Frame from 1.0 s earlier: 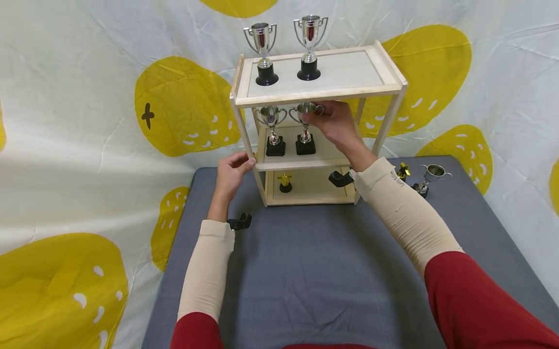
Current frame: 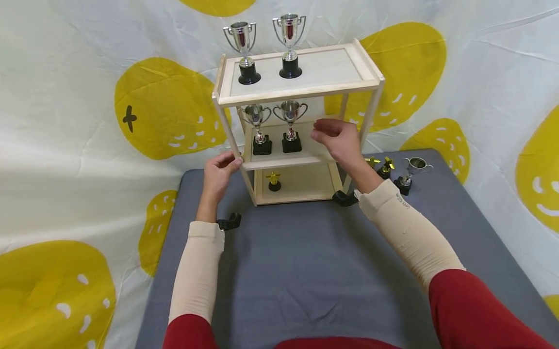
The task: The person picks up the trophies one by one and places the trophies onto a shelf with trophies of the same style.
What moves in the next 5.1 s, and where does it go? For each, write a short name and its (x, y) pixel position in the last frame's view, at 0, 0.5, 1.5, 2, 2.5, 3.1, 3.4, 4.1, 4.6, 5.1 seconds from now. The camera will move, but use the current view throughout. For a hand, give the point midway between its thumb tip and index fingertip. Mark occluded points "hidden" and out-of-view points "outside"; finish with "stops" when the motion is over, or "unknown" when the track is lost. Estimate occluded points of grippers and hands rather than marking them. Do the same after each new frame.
right hand: (318, 127) (328, 145) (367, 169) (385, 173) (401, 173) (414, 171) (422, 168) (432, 163) (431, 155) (421, 158)

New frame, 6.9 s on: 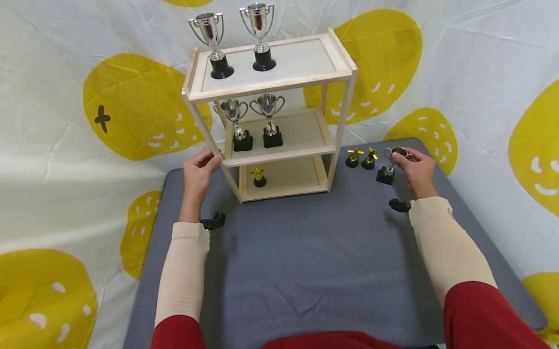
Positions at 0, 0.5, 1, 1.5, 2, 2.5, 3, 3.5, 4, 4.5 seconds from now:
silver cup trophy with square black base: (392, 164) (392, 164) (390, 169) (384, 173) (382, 176) (380, 178) (377, 178) (373, 178) (369, 178) (365, 178)
right hand: (404, 151) (404, 152) (403, 157) (399, 160) (396, 164) (392, 166) (389, 166) (387, 165) (382, 166) (378, 164)

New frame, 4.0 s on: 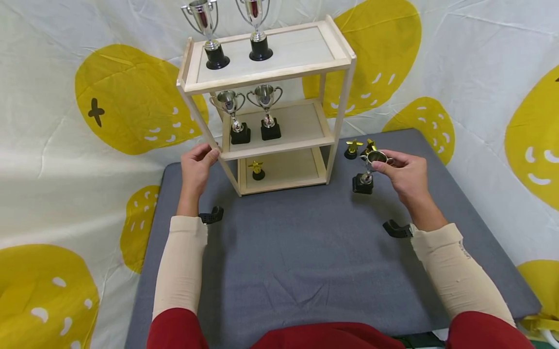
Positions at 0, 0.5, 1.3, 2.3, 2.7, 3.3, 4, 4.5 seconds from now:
silver cup trophy with square black base: (369, 171) (364, 170) (354, 168) (344, 162) (337, 159) (324, 153) (314, 144) (311, 137)
right hand: (381, 158) (378, 156) (368, 153) (356, 145) (350, 141) (336, 133) (324, 124) (319, 117)

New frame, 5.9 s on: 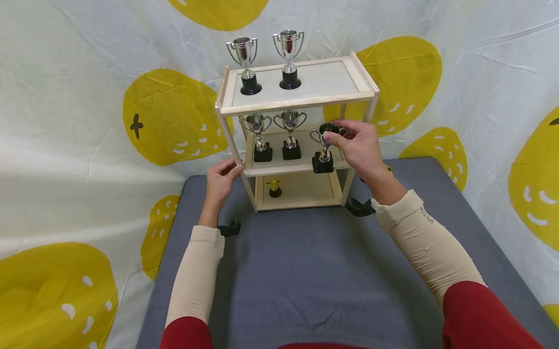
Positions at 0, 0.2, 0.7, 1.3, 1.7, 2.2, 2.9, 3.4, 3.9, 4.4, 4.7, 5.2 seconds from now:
silver cup trophy with square black base: (326, 148) (326, 147) (323, 144) (323, 141) (322, 139) (323, 137) stops
right hand: (331, 129) (330, 128) (329, 125) (328, 121) (328, 119) (327, 115) (327, 111) (327, 108) stops

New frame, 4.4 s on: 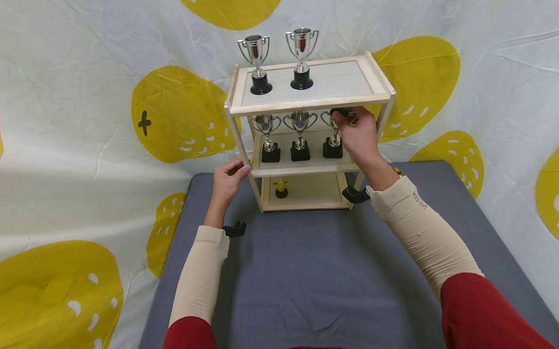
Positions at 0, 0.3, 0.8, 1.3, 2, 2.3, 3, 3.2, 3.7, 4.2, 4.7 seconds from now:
right hand: (341, 107) (342, 107) (343, 106) (347, 106) (359, 126) (365, 145) (380, 171) (382, 173) (394, 171) (405, 172) (407, 171)

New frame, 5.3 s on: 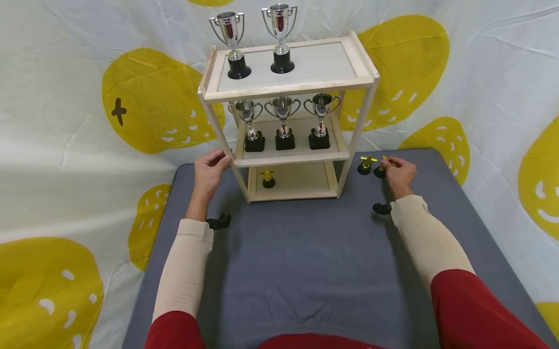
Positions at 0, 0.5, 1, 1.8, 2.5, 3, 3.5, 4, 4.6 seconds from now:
small gold trophy with round black base: (382, 168) (382, 167) (381, 168) (380, 170) (379, 171) (380, 174) (377, 175) (372, 179) (368, 184)
right hand: (393, 158) (394, 159) (395, 158) (393, 160) (393, 161) (394, 162) (393, 164) (388, 168) (383, 173)

